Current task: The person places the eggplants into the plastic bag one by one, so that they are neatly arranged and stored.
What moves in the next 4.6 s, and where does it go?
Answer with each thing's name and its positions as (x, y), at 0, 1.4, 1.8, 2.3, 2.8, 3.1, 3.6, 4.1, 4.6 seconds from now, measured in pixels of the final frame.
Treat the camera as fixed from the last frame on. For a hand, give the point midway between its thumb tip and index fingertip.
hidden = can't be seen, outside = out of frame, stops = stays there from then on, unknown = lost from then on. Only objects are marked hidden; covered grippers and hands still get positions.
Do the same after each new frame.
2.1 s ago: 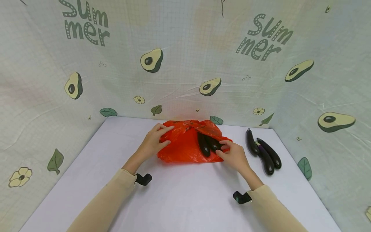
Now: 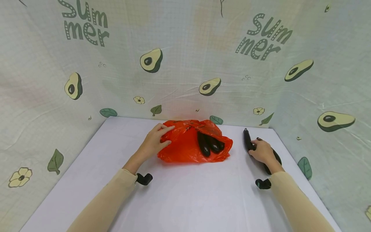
dark purple eggplant: (249, 142) (245, 142) (243, 140) (237, 136) (228, 138) (223, 141) (215, 143) (211, 147) (207, 150)
right hand: (255, 147) (252, 148) (250, 146) (245, 144) (237, 147) (231, 149) (224, 153) (220, 157) (216, 160)

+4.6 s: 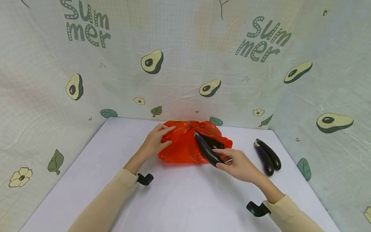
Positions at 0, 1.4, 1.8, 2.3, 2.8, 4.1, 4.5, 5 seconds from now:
dark purple eggplant: (207, 150) (200, 144) (198, 144) (197, 144) stops
right hand: (216, 160) (202, 151) (201, 151) (198, 152) (197, 151) (204, 150) (226, 148) (260, 151)

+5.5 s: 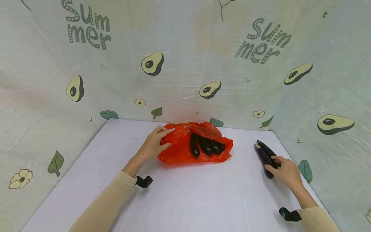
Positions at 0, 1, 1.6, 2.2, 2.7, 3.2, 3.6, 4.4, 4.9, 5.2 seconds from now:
purple eggplant with pale green stem: (265, 160) (263, 160) (262, 160) (258, 159) (251, 153) (239, 151) (225, 152) (203, 151) (197, 147) (194, 145)
right hand: (273, 164) (270, 167) (269, 167) (265, 165) (258, 161) (245, 159) (231, 160) (208, 159) (202, 154) (196, 151)

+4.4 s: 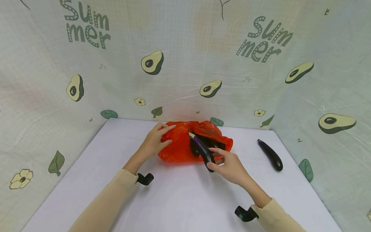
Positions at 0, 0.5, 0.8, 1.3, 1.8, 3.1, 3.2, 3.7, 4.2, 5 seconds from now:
purple eggplant with pale green stem: (204, 151) (198, 147) (194, 145) (192, 144) (188, 145) stops
right hand: (209, 159) (202, 154) (197, 150) (193, 148) (190, 150) (188, 149) (188, 148) (189, 147) (193, 147) (260, 146)

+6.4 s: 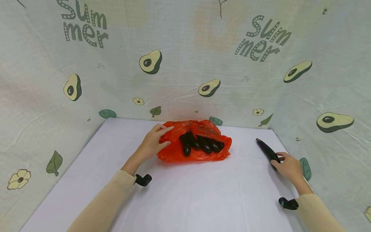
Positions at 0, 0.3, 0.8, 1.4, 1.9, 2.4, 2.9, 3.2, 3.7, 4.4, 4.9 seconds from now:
dark purple eggplant: (270, 153) (269, 153) (270, 153) (268, 152) (258, 149) (240, 150) (223, 156) (211, 153) (197, 147) (186, 144) (182, 144)
right hand: (280, 160) (280, 160) (280, 160) (277, 159) (266, 156) (249, 158) (231, 163) (219, 161) (200, 152) (187, 148) (184, 148)

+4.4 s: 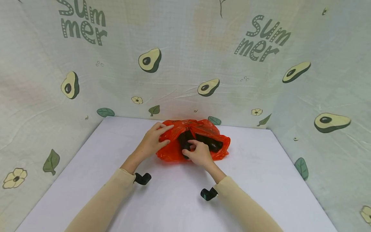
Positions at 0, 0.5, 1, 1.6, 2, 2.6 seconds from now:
dark purple eggplant: (185, 143) (181, 143) (180, 144) (176, 149) (177, 147) (177, 145)
right hand: (186, 147) (183, 147) (181, 149) (179, 153) (177, 150) (177, 148)

